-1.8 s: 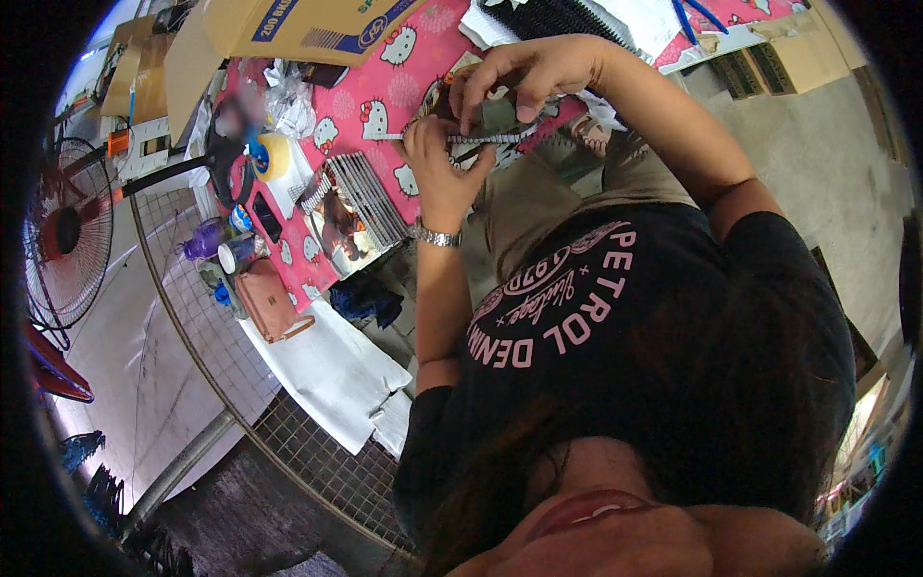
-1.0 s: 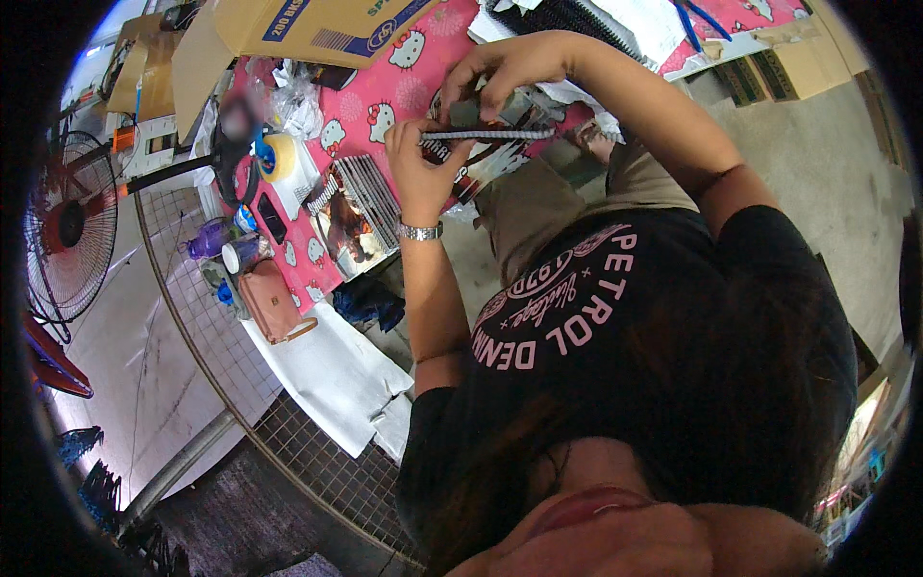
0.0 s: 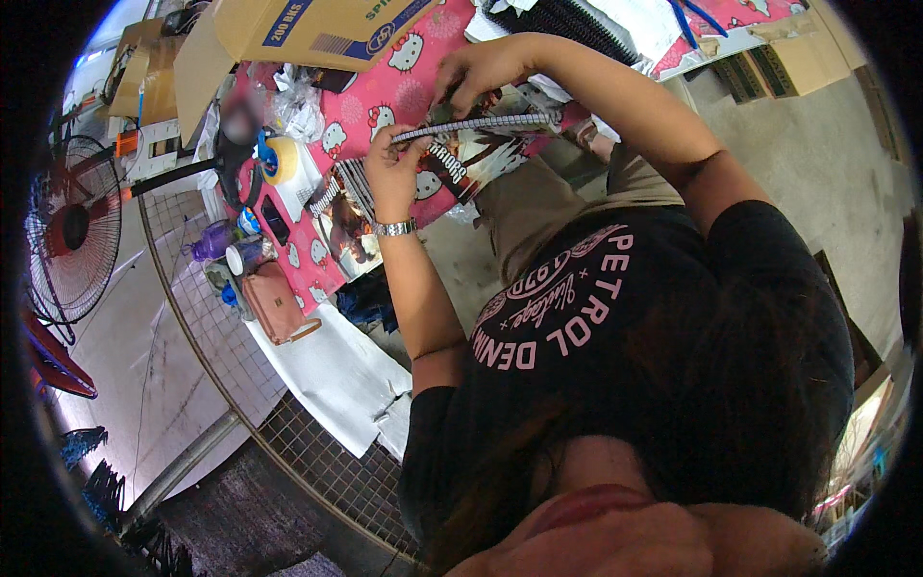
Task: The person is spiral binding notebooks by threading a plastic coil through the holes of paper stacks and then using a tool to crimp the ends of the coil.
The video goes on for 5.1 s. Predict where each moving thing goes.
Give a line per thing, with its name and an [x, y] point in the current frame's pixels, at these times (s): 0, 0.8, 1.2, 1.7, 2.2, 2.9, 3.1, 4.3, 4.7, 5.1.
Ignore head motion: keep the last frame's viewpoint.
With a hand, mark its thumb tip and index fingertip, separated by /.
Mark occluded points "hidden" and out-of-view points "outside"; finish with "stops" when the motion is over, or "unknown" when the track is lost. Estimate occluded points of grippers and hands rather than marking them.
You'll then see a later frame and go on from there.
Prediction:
olive green rubber pad: [441, 111] [599, 2] [617, 6] stops
blue-handled pliers: [694, 17] [623, 8] [464, 183] [578, 16] [697, 23] stops
Warriors notebook: [477, 131] [462, 113] [466, 106] [339, 181] [344, 224] stops
Warriors notebook: [483, 156] [483, 156] [483, 156] [483, 156] [483, 156] [483, 129] [479, 131] [479, 117] [483, 106] [497, 108]
black spiral coil: [476, 124] [444, 103] [452, 97] hidden hidden hidden hidden hidden hidden hidden
black spiral coil: hidden hidden hidden hidden hidden hidden [518, 5] [496, 96] [509, 97] [518, 96]
left hand: [424, 140]/[413, 132] [423, 158]/[412, 150] [430, 163]/[417, 149] [326, 247]/[322, 243] [342, 277]/[339, 278] [446, 103]/[435, 90] [444, 102]/[431, 92] [464, 117]/[455, 104] [488, 108]/[470, 95] [494, 107]/[486, 91]
right hand: [465, 111]/[443, 105] [618, 35]/[618, 1] [486, 189]/[449, 153] [586, 37]/[579, 5] [561, 25]/[563, 9] [518, 25]/[522, 18] [511, 28]/[512, 22] [523, 74]/[497, 76] [534, 90]/[500, 89] [516, 100]/[504, 80]

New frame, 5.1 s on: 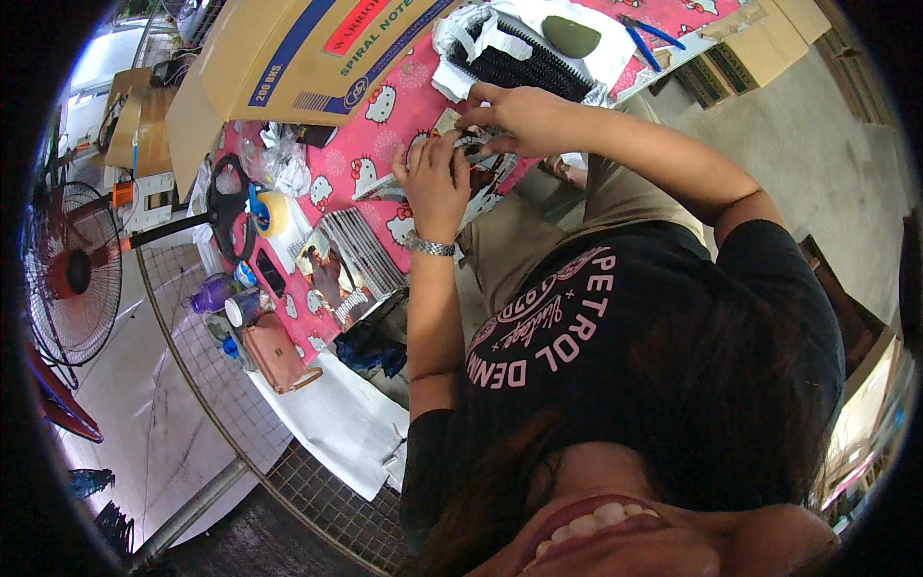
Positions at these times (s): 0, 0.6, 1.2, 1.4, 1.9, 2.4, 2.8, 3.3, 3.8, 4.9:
olive green rubber pad: [570, 36] [570, 35] [581, 34] [552, 42] [474, 140] [473, 158] [450, 153] [433, 142] [406, 160] [488, 65]
Warriors notebook: [450, 159] [456, 164] [451, 175] [445, 178] [446, 179] [443, 183] [435, 181] [434, 178] [437, 181] [408, 156]
black spiral coil: [483, 138] [506, 149] [506, 164] [500, 169] [480, 172] [474, 176] [458, 172] [441, 169] [438, 176] [390, 150]
left hand: [463, 151]/[455, 137] [474, 159]/[468, 145] [473, 175]/[453, 165] [475, 179]/[453, 169] [481, 181]/[454, 167] [483, 183]/[443, 166] [450, 182]/[417, 166] [433, 179]/[403, 171] [401, 186]/[381, 175] [381, 201]/[376, 196]
right hand: [481, 143]/[469, 124] [571, 40]/[602, 28] [589, 58]/[582, 34] [548, 54]/[538, 41] [487, 160]/[467, 157] [488, 166]/[463, 159] [465, 165]/[438, 159] [448, 161]/[423, 160] [424, 167]/[402, 164] [625, 44]/[633, 20]

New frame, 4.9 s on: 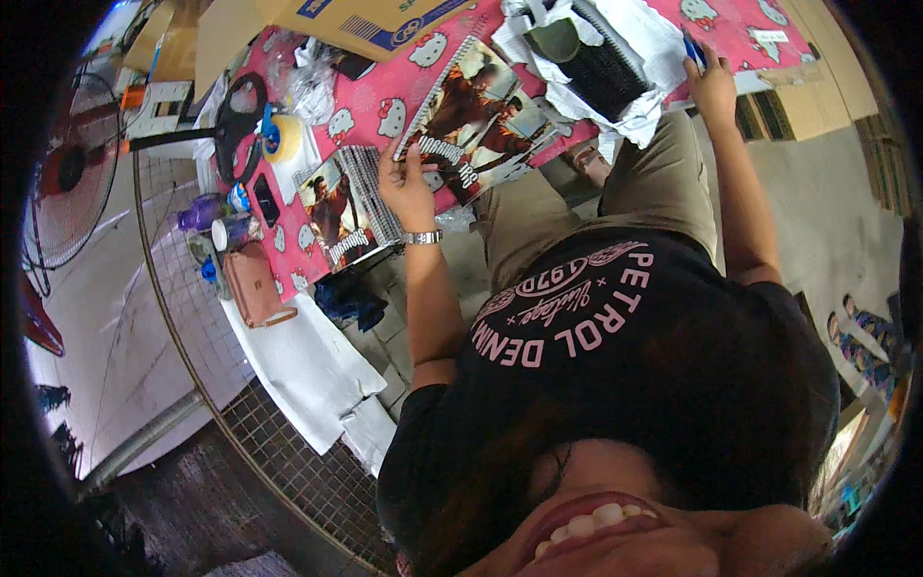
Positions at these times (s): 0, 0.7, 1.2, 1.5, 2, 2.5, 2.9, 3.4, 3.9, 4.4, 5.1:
blue-handled pliers: [695, 52] [453, 173] [691, 42] [707, 61] stops
Warriors notebook: [451, 104] [456, 102] [315, 226] [345, 209] [350, 209] [341, 215] stops
Warriors notebook: [498, 141] [498, 141] [498, 141] [498, 141] [498, 141] [498, 141] [512, 134] [495, 169] [503, 167] [580, 166] [575, 156]
black spiral coil: hidden hidden hidden hidden hidden [584, 19] [583, 14] outside [576, 44] [514, 122] [505, 120]
left hand: [408, 144]/[403, 138] [417, 154]/[414, 146] [285, 169]/[281, 162] [332, 183]/[308, 170] [329, 202]/[311, 195] [430, 75]/[422, 63] [448, 117]/[442, 103] [429, 124]/[432, 103] [463, 112]/[456, 90] [485, 128]/[481, 112] [497, 126]/[484, 115]
right hand: [685, 59]/[698, 40] [460, 187]/[446, 164] [682, 52]/[689, 30] [642, 37]/[644, 19] [601, 51]/[606, 50] [598, 52]/[598, 49] [602, 50]/[600, 45] [629, 21]/[619, 1] [529, 100]/[524, 60] [526, 115]/[509, 100] [514, 130]/[502, 115]

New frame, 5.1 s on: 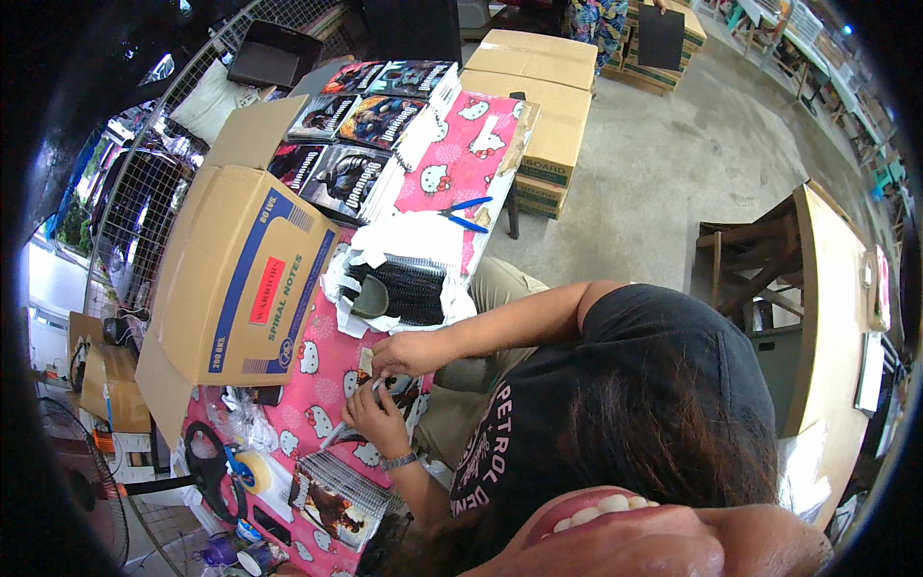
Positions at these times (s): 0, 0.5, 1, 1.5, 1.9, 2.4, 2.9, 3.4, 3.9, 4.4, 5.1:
olive green rubber pad: [369, 297] [369, 297] [369, 297] [369, 297] [369, 297] [361, 307] [361, 342] [383, 370] [379, 386] [376, 385] [375, 395]
Warriors notebook: [371, 397] [373, 404] [367, 398] [369, 405] [371, 404] [378, 395] [380, 403] [383, 401] [382, 408] [388, 404] [394, 393]
black spiral coil: [381, 379] [384, 384] [378, 381] [384, 385] [388, 388] [396, 383] [399, 389] [400, 387] [398, 391] [396, 396] [400, 383]
left hand: [381, 385]/[370, 383] [381, 389]/[371, 385] [380, 382]/[371, 377] [383, 391]/[370, 384] [380, 401]/[371, 397] [390, 394]/[374, 393] [395, 398]/[376, 400] [398, 400]/[378, 402] [399, 401]/[374, 402] [393, 405]/[366, 405] [379, 409]/[352, 405]
right hand: [391, 381]/[377, 377] [398, 383]/[380, 378] [391, 382]/[378, 366] [389, 388]/[371, 372] [397, 258]/[395, 241] [380, 333]/[366, 306] [373, 360]/[360, 348] [392, 383]/[378, 388] [391, 384]/[377, 391] [390, 389]/[371, 389] [379, 389]/[363, 397]

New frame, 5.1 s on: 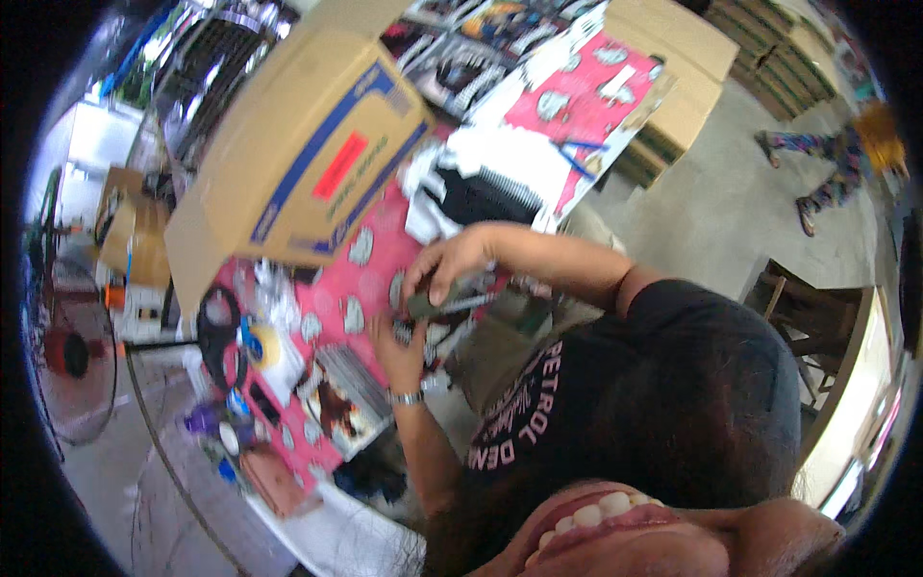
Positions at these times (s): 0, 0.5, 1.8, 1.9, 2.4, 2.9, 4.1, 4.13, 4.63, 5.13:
olive green rubber pad: [421, 304] [412, 295] hidden hidden hidden [408, 262] stops
blue-handled pliers: [575, 154] [575, 154] [415, 346] [417, 346] [444, 348] hidden hidden hidden hidden [592, 181]
Warriors notebook: [447, 312] [440, 313] [408, 284] [408, 282] [394, 300] [329, 394] [329, 418] stops
black spiral coil: [459, 304] [439, 307] [390, 286] [391, 287] [383, 292] hidden hidden hidden hidden hidden
left hand: [422, 322]/[395, 309] [406, 320]/[390, 311] [397, 336]/[383, 326] [398, 337]/[385, 326] [380, 351]/[366, 342] [326, 434]/[320, 437] [421, 274]/[415, 268] [428, 270]/[420, 264] [433, 253]/[419, 245] [439, 268]/[429, 259]
right hand: [434, 305]/[413, 306] [424, 303]/[410, 296] [439, 343]/[407, 322] [438, 341]/[404, 322] [436, 330]/[423, 326] [572, 129]/[572, 116] [485, 163]/[483, 146] [485, 162]/[482, 146] [490, 128]/[475, 119] [460, 187]/[445, 183]

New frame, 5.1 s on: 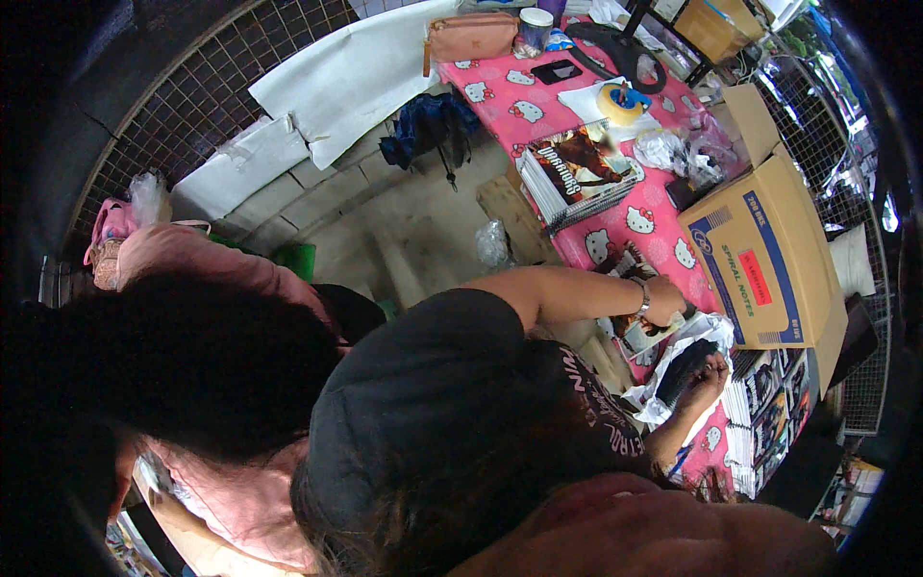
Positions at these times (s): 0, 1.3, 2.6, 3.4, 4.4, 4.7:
olive green rubber pad: [689, 310] [689, 310] [689, 310] [689, 310] [686, 353] [676, 345]
Warriors notebook: [637, 310] [654, 291] [660, 293] [660, 290] [664, 318] [664, 311]
left hand: [660, 320]/[667, 314] [659, 332]/[664, 323] [672, 332]/[675, 320] [664, 333]/[675, 325] [649, 338]/[657, 318] [647, 337]/[659, 315]
right hand: [712, 364]/[716, 352] [677, 346]/[673, 330] [674, 339]/[689, 325] [675, 341]/[683, 331] [679, 353]/[674, 331] [672, 356]/[672, 336]

